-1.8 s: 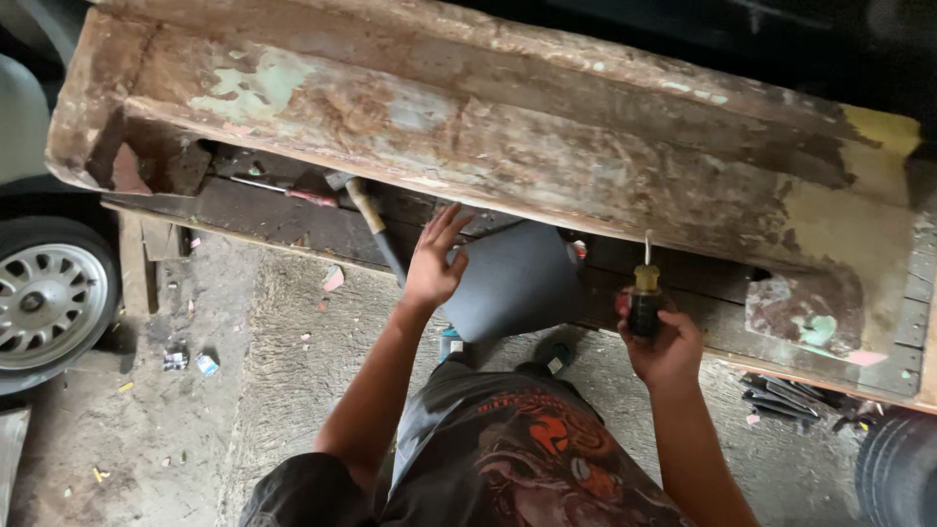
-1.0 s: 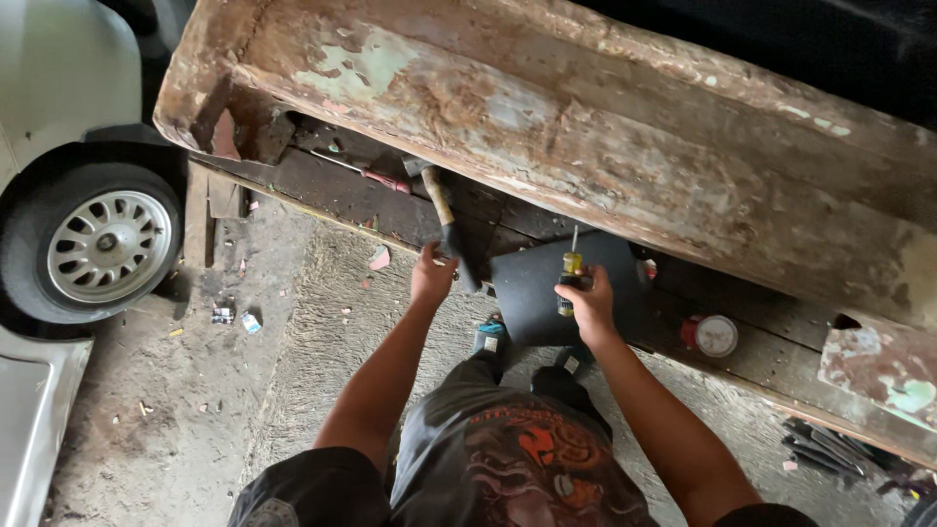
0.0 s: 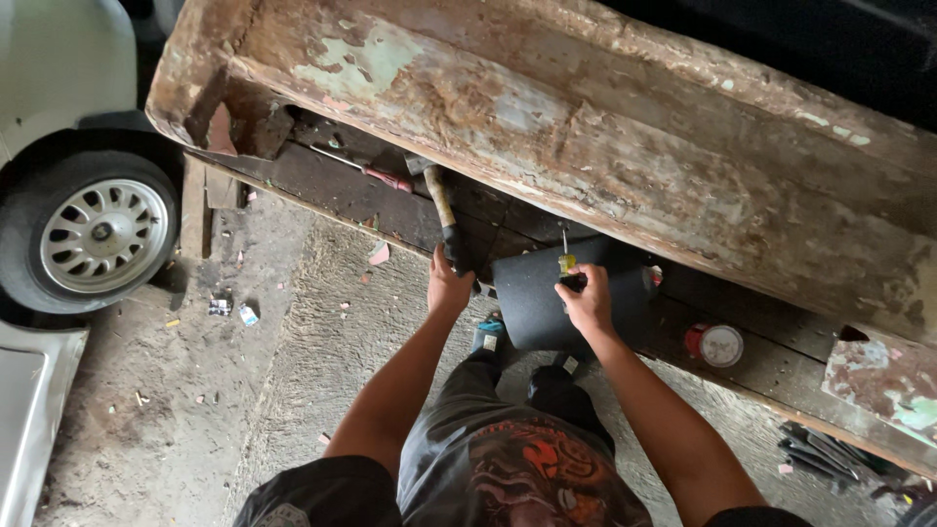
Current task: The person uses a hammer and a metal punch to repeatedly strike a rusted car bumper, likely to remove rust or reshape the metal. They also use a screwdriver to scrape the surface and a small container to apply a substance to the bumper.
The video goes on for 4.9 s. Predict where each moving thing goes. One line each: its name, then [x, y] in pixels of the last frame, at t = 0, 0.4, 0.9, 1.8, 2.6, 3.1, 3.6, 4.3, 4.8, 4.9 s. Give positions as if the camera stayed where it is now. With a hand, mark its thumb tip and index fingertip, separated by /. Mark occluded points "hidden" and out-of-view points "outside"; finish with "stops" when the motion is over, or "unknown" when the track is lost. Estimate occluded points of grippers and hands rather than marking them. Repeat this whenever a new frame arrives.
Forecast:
screwdriver with black and yellow handle: [568, 265] [573, 267] [570, 261] [531, 259] [418, 198] [409, 220] [376, 197] [336, 204] [294, 181] [289, 181]
metal-headed mallet with wooden handle: [442, 209] [442, 209] [442, 209] [442, 209] [442, 209] [442, 209] [451, 207] [459, 257] [470, 205] [470, 196]
left hand: [479, 266]/[434, 227] [479, 270]/[442, 228] [482, 271]/[441, 225] [477, 270]/[470, 233] [415, 224]/[430, 184] [412, 218]/[433, 190] [385, 213]/[382, 173] [357, 211]/[341, 181] [312, 190]/[291, 163] [308, 192]/[285, 162]
right hand: [548, 276]/[568, 260] [550, 273]/[568, 254] [555, 265]/[571, 248] [514, 259]/[526, 245] [405, 197]/[418, 184] [419, 203]/[429, 192] [437, 234]/[468, 211] [445, 290]/[454, 278] [432, 230]/[439, 236] [431, 223]/[439, 227]

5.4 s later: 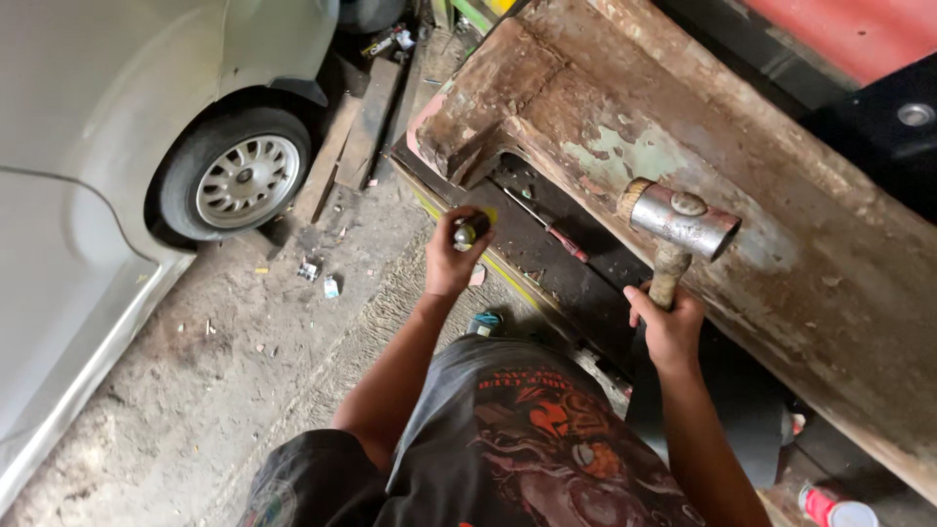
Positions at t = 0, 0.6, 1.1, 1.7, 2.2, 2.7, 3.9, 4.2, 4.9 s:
screwdriver with black and yellow handle: [473, 227] [445, 209] [450, 208] [446, 204] [447, 212] [468, 218] [483, 220] [484, 226] [482, 228]
metal-headed mallet with wooden handle: [671, 256] [672, 233] [637, 239] [638, 245] [633, 240] [606, 256] [552, 290] [552, 282] [567, 294]
left hand: [492, 234]/[471, 211] [459, 219]/[443, 192] [459, 221]/[450, 194] [457, 219]/[443, 191] [460, 226]/[444, 204] [483, 223]/[474, 212] [499, 222]/[509, 209] [505, 221]/[502, 221] [501, 234]/[504, 220]
right hand: [632, 291]/[640, 298] [624, 267]/[631, 273] [598, 273]/[605, 280] [601, 277]/[609, 284] [598, 274]/[606, 280] [584, 292]/[586, 288] [563, 314]/[572, 313] [558, 313]/[567, 310] [558, 314]/[573, 305]

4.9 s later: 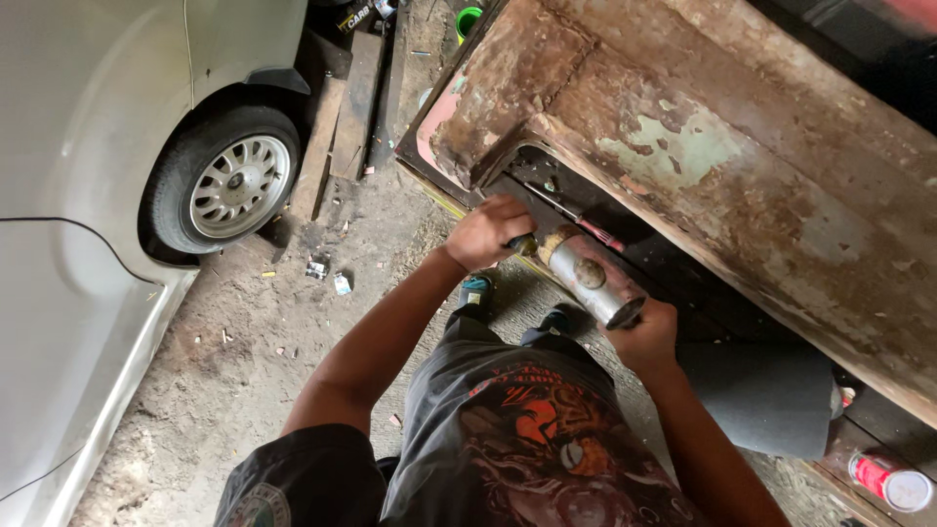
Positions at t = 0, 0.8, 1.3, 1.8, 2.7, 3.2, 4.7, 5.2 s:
screwdriver with black and yellow handle: [509, 234] [506, 232] [515, 226] [513, 222] [510, 229] [509, 221] [508, 236] [513, 206]
metal-headed mallet with wooden handle: [605, 293] [606, 291] [618, 293] [592, 285] [602, 298] [585, 281] [622, 276] [637, 275]
left hand: [530, 237]/[533, 225] [529, 239]/[534, 230] [533, 249]/[543, 220] [542, 237]/[541, 222] [532, 244]/[530, 233] [519, 236]/[523, 217] [533, 247]/[530, 234] [532, 216]/[530, 214]
right hand: [598, 317]/[613, 305] [600, 326]/[606, 325] [608, 322]/[613, 319] [598, 328]/[608, 319] [594, 329]/[606, 333] [594, 320]/[606, 324] [613, 310]/[622, 309] [616, 313]/[622, 317]

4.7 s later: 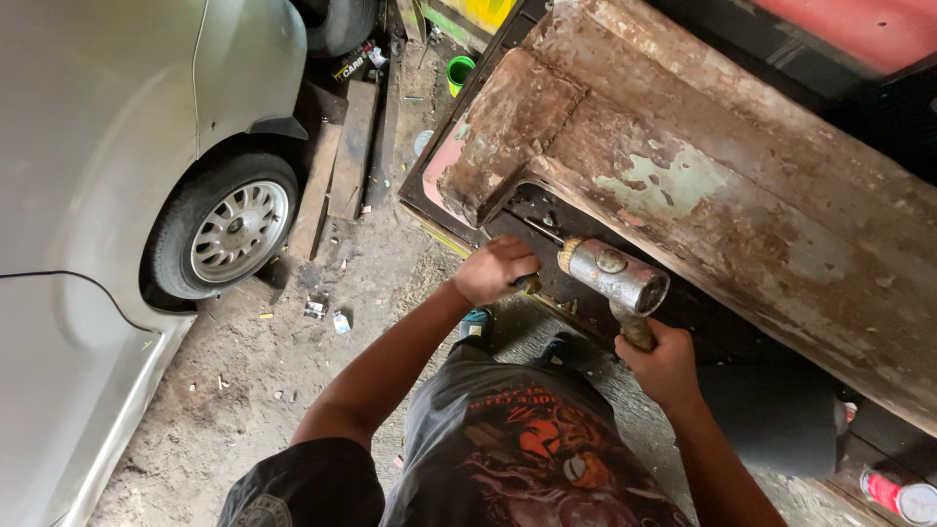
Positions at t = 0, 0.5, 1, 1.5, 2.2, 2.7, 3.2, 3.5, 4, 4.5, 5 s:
screwdriver with black and yellow handle: [512, 269] [516, 241] [515, 205] [524, 244] [502, 246] [523, 272] [522, 270] [525, 266] [514, 225] [506, 232] [501, 229]
metal-headed mallet with wooden handle: [625, 303] [640, 302] [654, 292] [646, 300] [596, 280] [635, 281] [638, 280] [637, 283] [623, 277] [590, 283] [563, 264]
left hand: [537, 279]/[534, 267] [535, 249]/[533, 248] [528, 225]/[533, 209] [533, 253]/[536, 245] [520, 261]/[524, 241] [548, 275]/[546, 268] [533, 280]/[540, 263] [530, 273]/[545, 257] [523, 243]/[530, 233] [521, 253]/[542, 224] [519, 252]/[531, 213]
right hand: [619, 337]/[627, 336] [623, 340]/[629, 343] [631, 330]/[635, 334] [628, 338]/[631, 341] [597, 322]/[605, 309] [617, 325]/[621, 328] [619, 328]/[622, 330] [618, 330]/[622, 331] [611, 325]/[617, 330] [587, 323]/[592, 318] [574, 313]/[586, 315]

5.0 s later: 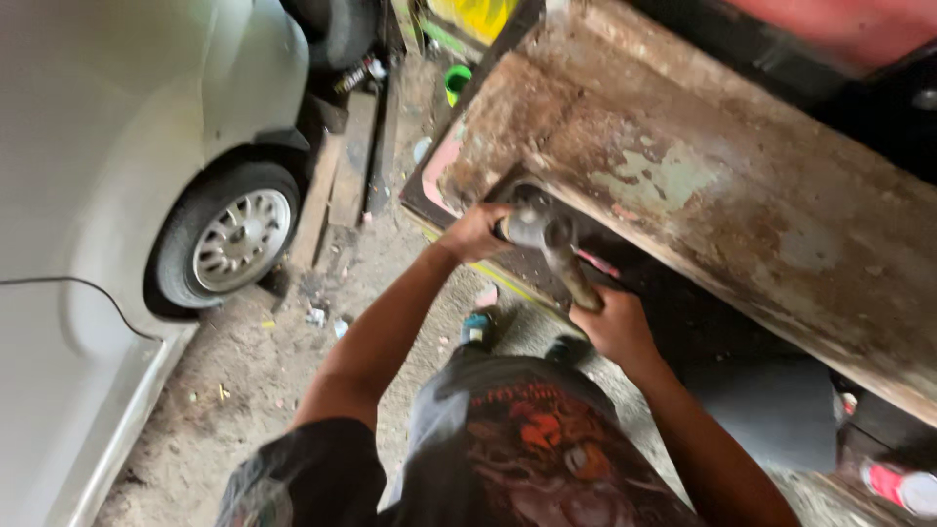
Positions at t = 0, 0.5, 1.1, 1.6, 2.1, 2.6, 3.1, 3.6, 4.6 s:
screwdriver with black and yellow handle: [499, 228] [456, 196] [504, 272] [511, 272] [505, 243] [491, 239] [469, 227] [506, 277] [508, 264]
metal-headed mallet with wooden handle: [561, 261] [615, 271] [625, 275] [621, 277] [562, 302] [577, 297] [620, 276] [631, 285] [612, 292]
left hand: [517, 250]/[528, 212] [487, 202]/[475, 196] [523, 277]/[520, 276] [532, 272]/[525, 273] [524, 254]/[525, 248] [509, 250]/[513, 235] [493, 235]/[490, 230] [524, 288]/[523, 276] [525, 269]/[526, 261]
right hand: [572, 309]/[585, 310] [603, 316]/[607, 321] [610, 322]/[613, 326] [607, 323]/[612, 326] [588, 337]/[599, 326] [590, 329]/[599, 326] [611, 317]/[614, 323] [619, 324]/[623, 329] [606, 327]/[611, 321]

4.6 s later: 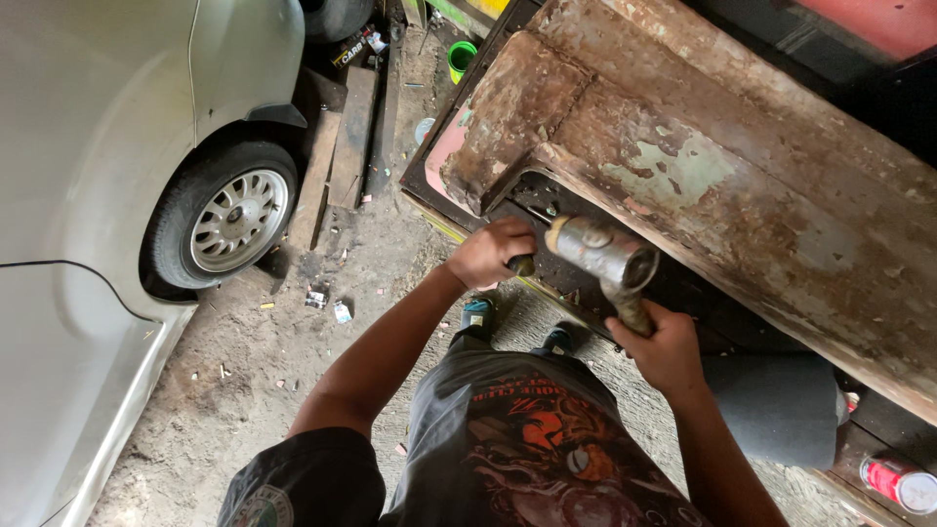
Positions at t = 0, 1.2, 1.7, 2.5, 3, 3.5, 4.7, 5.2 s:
screwdriver with black and yellow handle: [512, 256] [506, 260] [513, 263] [505, 265] [502, 263] [503, 272] [509, 256] [476, 160]
metal-headed mallet with wooden handle: [619, 288] [603, 289] [614, 286] [561, 318] [543, 333] [565, 320] [622, 298] [642, 295]
left hand: [529, 261]/[531, 253] [525, 263]/[527, 257] [536, 268]/[536, 259] [519, 283]/[528, 266] [517, 273]/[520, 257] [525, 285]/[531, 268] [519, 250]/[530, 249] [508, 169]/[499, 155]
right hand: [612, 324]/[616, 318] [590, 307]/[596, 285] [602, 305]/[609, 292] [563, 336]/[584, 310] [551, 339]/[567, 310] [567, 341]/[581, 313] [610, 317]/[615, 301] [623, 313]/[625, 314]

